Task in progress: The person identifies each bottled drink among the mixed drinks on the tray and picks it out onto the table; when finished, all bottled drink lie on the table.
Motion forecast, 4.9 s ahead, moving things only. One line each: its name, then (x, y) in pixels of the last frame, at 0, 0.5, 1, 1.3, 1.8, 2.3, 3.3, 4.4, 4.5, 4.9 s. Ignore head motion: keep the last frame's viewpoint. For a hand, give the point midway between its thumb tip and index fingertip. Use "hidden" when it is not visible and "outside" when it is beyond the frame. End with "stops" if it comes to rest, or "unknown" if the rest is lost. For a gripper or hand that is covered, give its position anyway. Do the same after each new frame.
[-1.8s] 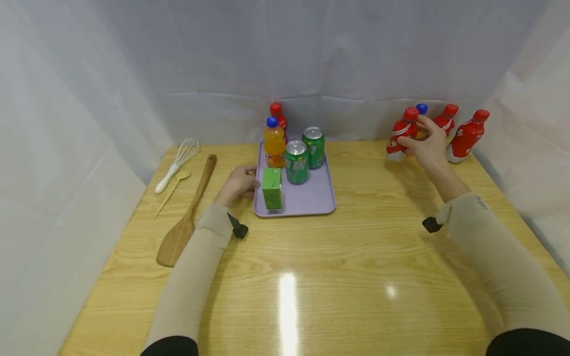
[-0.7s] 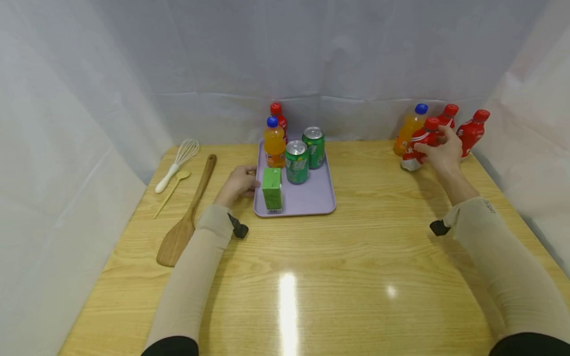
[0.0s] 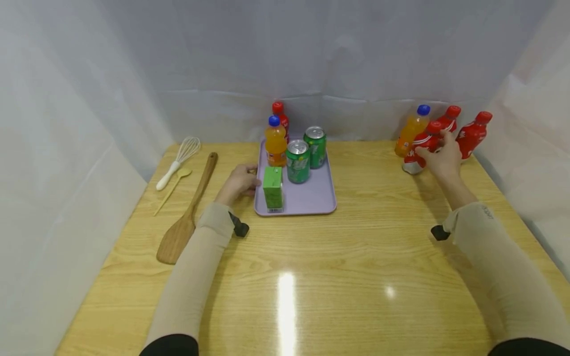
orange soda bottle with blue cap: (276, 142) (276, 142) (276, 142) (276, 142) (276, 142) (276, 142) (274, 142) (267, 126) (266, 126) (269, 116)
right hand: (416, 138) (397, 127) (329, 129) (301, 131) (280, 131) (270, 130) (265, 133) (258, 115) (257, 113) (259, 103)

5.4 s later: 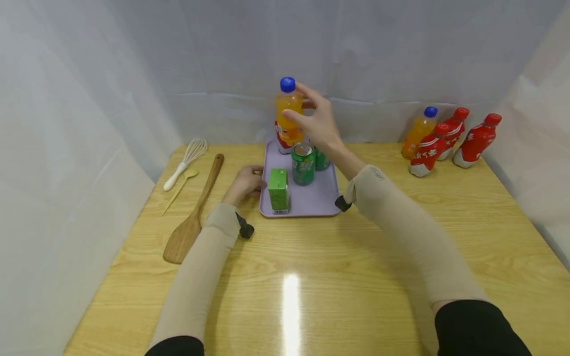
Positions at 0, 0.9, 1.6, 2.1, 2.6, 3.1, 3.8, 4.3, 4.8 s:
orange soda bottle with blue cap: (289, 112) (345, 132) (386, 141) (418, 151) (457, 154) stops
right hand: (281, 100) (335, 118) (379, 127) (412, 136) (450, 139) (455, 137) (451, 137) (453, 138) (442, 130)

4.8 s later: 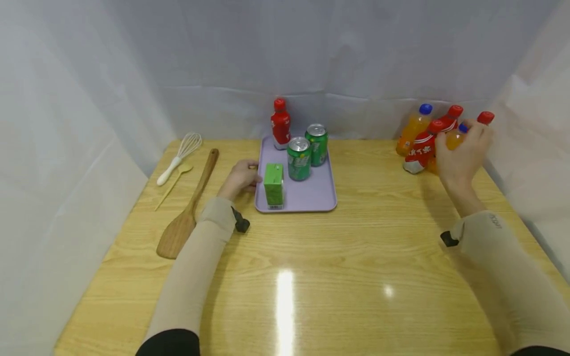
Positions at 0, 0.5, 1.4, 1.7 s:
right hand: (437, 128) (349, 129) (293, 119) (285, 119)

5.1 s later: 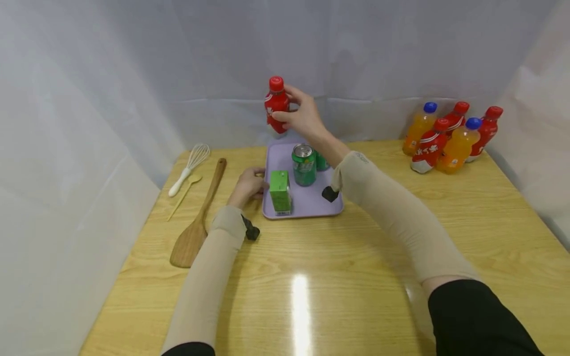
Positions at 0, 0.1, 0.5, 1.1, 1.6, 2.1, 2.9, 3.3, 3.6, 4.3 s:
red bottle with red cap: hidden (278, 108) (283, 112) (312, 112) (341, 120) (371, 128) (429, 137) (466, 136) (489, 141) (495, 147)

